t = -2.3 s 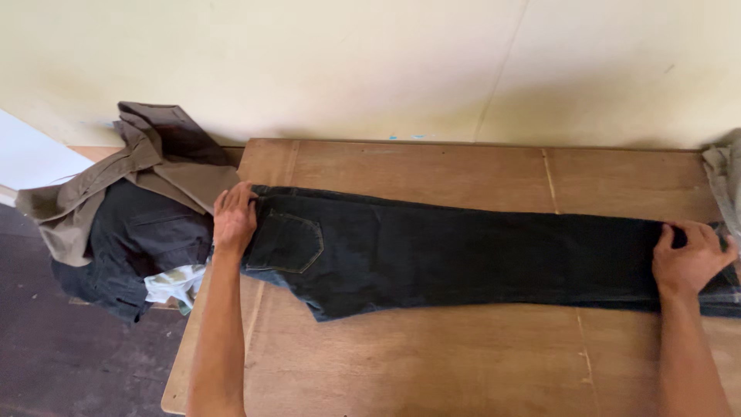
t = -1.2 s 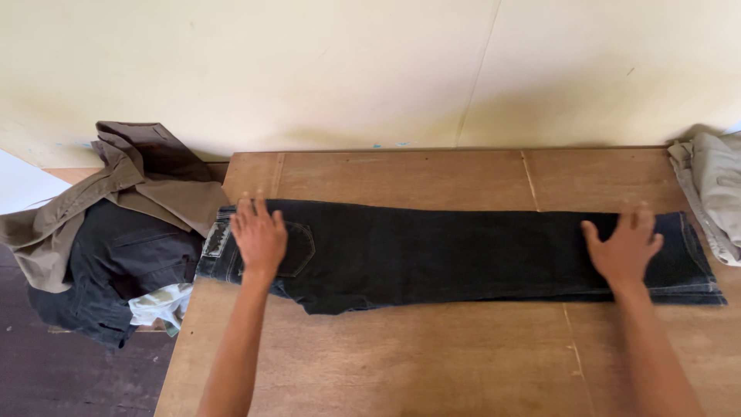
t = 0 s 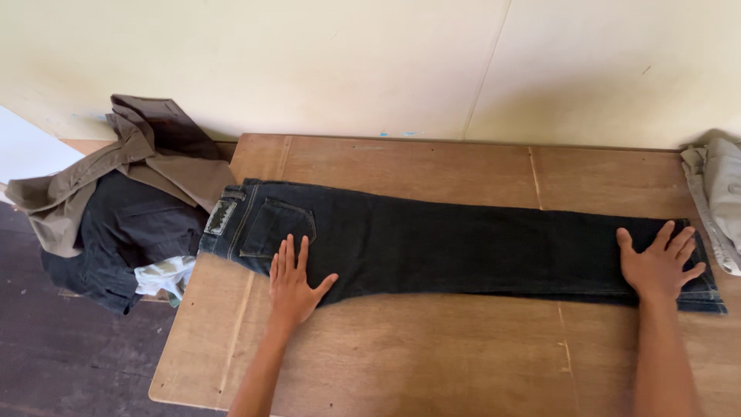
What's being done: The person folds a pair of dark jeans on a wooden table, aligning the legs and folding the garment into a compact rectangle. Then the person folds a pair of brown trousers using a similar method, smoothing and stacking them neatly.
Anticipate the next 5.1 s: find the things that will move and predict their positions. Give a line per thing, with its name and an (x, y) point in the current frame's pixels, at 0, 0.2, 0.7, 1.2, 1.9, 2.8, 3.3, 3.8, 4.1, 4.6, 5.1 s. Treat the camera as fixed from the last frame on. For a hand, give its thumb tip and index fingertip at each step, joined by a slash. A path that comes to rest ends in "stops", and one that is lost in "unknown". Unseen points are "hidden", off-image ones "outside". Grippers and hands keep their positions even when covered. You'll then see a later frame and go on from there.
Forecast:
left hand: (336, 276)/(304, 236) (333, 276)/(300, 238) (399, 239)/(391, 210) (361, 228)/(336, 198) unknown
right hand: (621, 232)/(675, 223) (621, 233)/(675, 221) (416, 243)/(420, 210) (496, 233)/(525, 205) (623, 232)/(679, 225) (571, 231)/(617, 210) (351, 270)/(360, 224) (378, 266)/(386, 225) (468, 255)/(490, 218) (598, 239)/(649, 225) (598, 239)/(640, 233)

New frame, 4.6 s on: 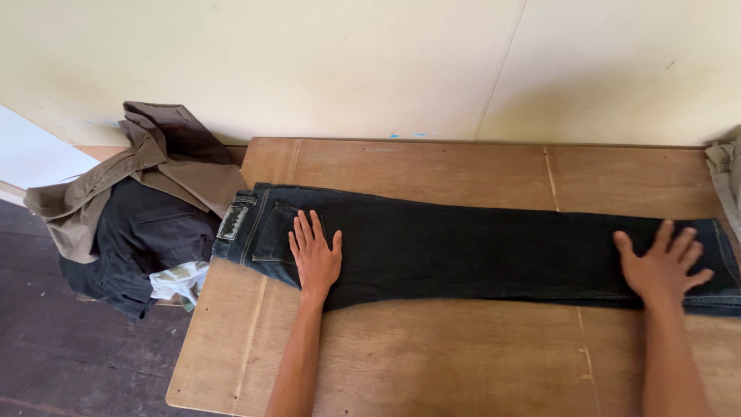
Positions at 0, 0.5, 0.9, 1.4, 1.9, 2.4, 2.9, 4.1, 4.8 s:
dark jeans: (463, 253) (463, 253) (463, 253) (389, 255) (402, 242) (434, 259) (444, 345) (457, 243) (471, 273)
left hand: (339, 232)/(310, 211) (287, 257)/(284, 236) (255, 273)/(257, 246) (257, 263)/(255, 239) (254, 247)/(252, 225) (249, 266)/(256, 248) (216, 291)/(231, 273) (316, 230)/(275, 216) (307, 230)/(278, 207)
right hand: (618, 236)/(671, 221) (617, 236)/(662, 229) (425, 284)/(418, 251) (357, 299)/(347, 276) (442, 275)/(419, 246) (508, 297)/(485, 273) (580, 324)/(568, 312) (603, 249)/(615, 256) (688, 252)/(714, 274)

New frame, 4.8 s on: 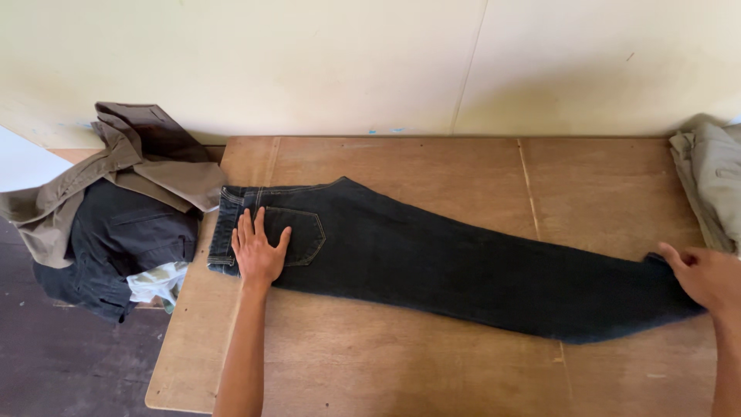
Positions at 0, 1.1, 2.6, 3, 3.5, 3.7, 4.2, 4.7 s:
dark jeans: (452, 269) (431, 265) (468, 278) (459, 274) (446, 274) (464, 269) (414, 257) (438, 279)
left hand: (288, 231)/(259, 209) (736, 303)/(740, 284) (458, 262)/(442, 219) (355, 226)/(327, 195) (388, 251)/(367, 216) (377, 249)/(361, 217) (309, 230)/(275, 206) (341, 202)/(338, 177)
right hand: (658, 242)/(682, 263) outside (520, 287)/(552, 253) (635, 291)/(690, 282) (490, 275)/(512, 240) (398, 286)/(395, 242) (408, 271)/(418, 227) (414, 236)/(412, 210)

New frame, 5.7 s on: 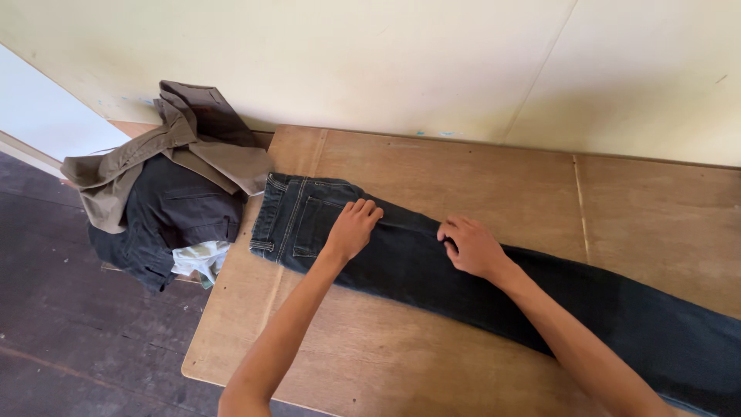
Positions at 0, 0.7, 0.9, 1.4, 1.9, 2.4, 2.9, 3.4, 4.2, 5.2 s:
dark jeans: (475, 290) (483, 272) (481, 270) (499, 284) (482, 282) (484, 290) (484, 283) (486, 283) (487, 259) (495, 261)
left hand: (372, 221)/(379, 215) (375, 226)/(378, 221) (392, 208)/(392, 193) (386, 203)/(363, 180) (391, 202)/(362, 177) (392, 200)/(363, 176) (384, 198)/(341, 178) (384, 192)/(338, 172) (378, 201)/(379, 181) (367, 195)/(376, 186)
right hand: (447, 244)/(444, 237) (394, 264)/(395, 215) (390, 271)/(396, 221) (406, 280)/(418, 229) (474, 303)/(505, 261) (462, 253)/(472, 215) (502, 283)/(536, 246) (513, 275)/(549, 242) (546, 241)/(544, 230) (602, 257)/(617, 249)

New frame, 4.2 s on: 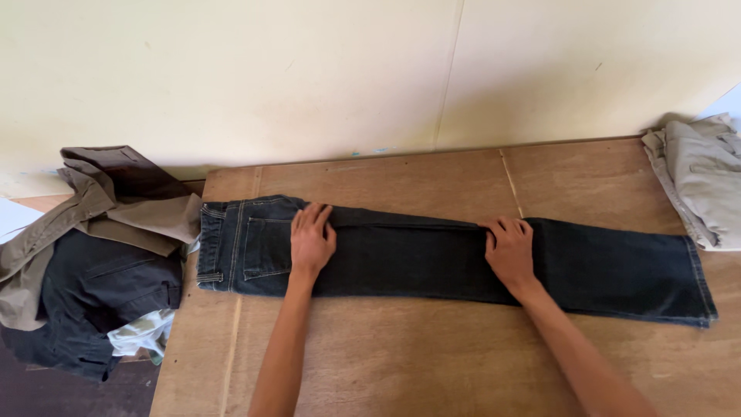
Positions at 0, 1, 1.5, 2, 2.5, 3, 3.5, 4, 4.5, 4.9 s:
dark jeans: (440, 259) (448, 259) (448, 261) (447, 260) (439, 256) (456, 259) (461, 259) (478, 261) (444, 257) (415, 256)
left hand: (327, 224)/(325, 205) (315, 221)/(322, 211) (316, 222)/(323, 212) (316, 222)/(322, 213) (343, 237)/(318, 212) (350, 228)/(325, 209) (358, 226)/(328, 202) (343, 223)/(310, 203) (416, 225)/(398, 196) (480, 251)/(480, 226)
right hand: (488, 231)/(484, 222) (539, 236)/(550, 226) (599, 249)/(612, 231) (512, 235)/(509, 229) (452, 225)/(466, 205) (371, 269)/(376, 218) (370, 270)/(376, 218) (401, 276)/(413, 225) (439, 277)/(468, 227) (465, 268)/(492, 224)

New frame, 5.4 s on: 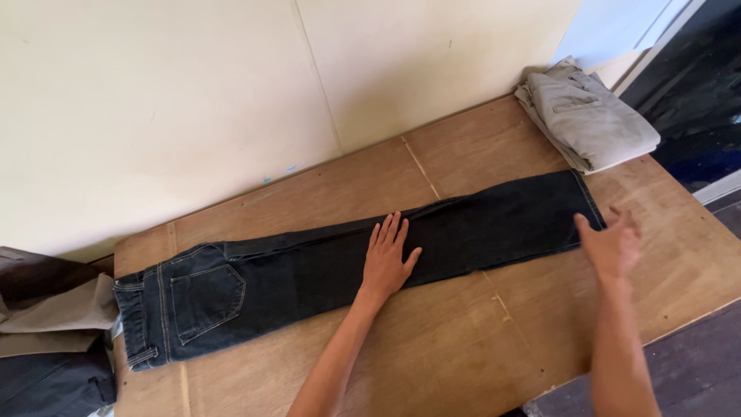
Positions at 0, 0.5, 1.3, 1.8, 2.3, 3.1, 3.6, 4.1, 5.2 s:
dark jeans: (353, 264) (360, 261) (322, 267) (313, 268) (308, 273) (326, 276) (317, 276) (288, 279) (290, 276)
left hand: (419, 248)/(403, 219) (420, 248)/(404, 219) (415, 254)/(408, 234) (419, 258)/(413, 235) (412, 258)/(407, 234) (323, 246)/(319, 231) (329, 224)/(314, 227) (332, 223)/(319, 221) (337, 245)/(339, 236)
right hand: (574, 217)/(613, 208) (592, 219)/(594, 226) (379, 265)/(378, 239) (415, 202)/(421, 189) (394, 241)/(397, 205) (390, 253)/(397, 207) (384, 283)/(374, 238) (346, 282)/(340, 247) (353, 232)/(344, 207)

